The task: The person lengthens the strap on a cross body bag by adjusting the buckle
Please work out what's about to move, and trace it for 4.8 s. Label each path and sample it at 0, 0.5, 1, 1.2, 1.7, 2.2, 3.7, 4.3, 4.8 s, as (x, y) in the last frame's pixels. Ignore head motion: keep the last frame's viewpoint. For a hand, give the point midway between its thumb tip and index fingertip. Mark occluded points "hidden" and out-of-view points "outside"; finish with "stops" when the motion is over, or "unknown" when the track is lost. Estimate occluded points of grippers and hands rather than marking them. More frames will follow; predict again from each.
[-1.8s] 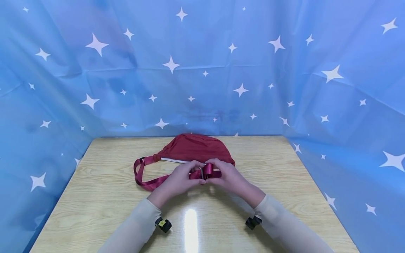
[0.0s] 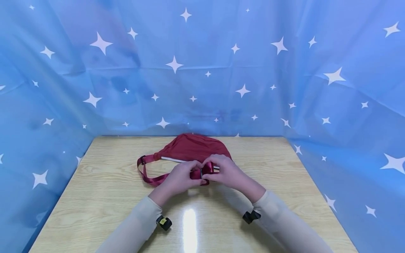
left hand: (210, 175) (208, 174) (207, 175) (207, 175) (207, 175) (207, 174) (205, 173) stops
right hand: (208, 173) (208, 170) (204, 173) (205, 169) (216, 167) (228, 177) (216, 177) (229, 175) (213, 176)

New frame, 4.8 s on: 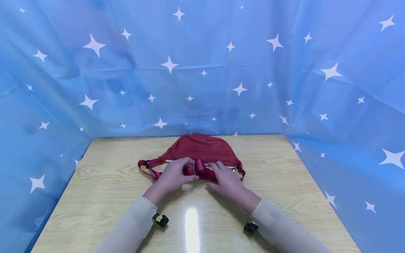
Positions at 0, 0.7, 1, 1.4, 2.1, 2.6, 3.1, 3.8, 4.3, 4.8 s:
right hand: (211, 175) (214, 174) (220, 176) (206, 175) (210, 172) (213, 174) (205, 174) (208, 175) (207, 176) (205, 177)

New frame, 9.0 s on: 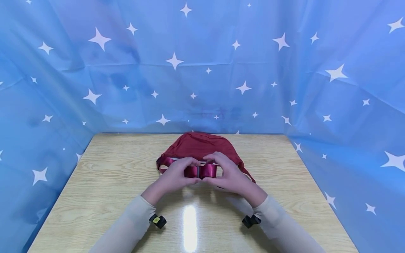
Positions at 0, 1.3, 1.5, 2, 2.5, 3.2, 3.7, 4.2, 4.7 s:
left hand: (205, 174) (201, 174) (201, 173) (198, 174) (196, 174) (195, 174) stops
right hand: (207, 172) (202, 174) (201, 173) (204, 166) (221, 160) (225, 184) (224, 186) (233, 179) (226, 177)

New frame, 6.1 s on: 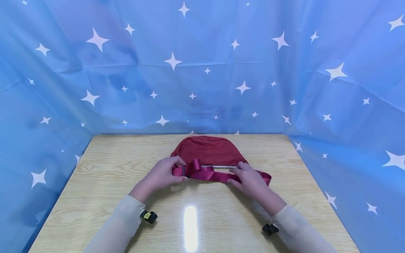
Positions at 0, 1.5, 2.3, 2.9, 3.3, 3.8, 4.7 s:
right hand: (232, 177) (225, 177) (203, 175) (217, 176) (209, 176) (194, 173) (195, 172)

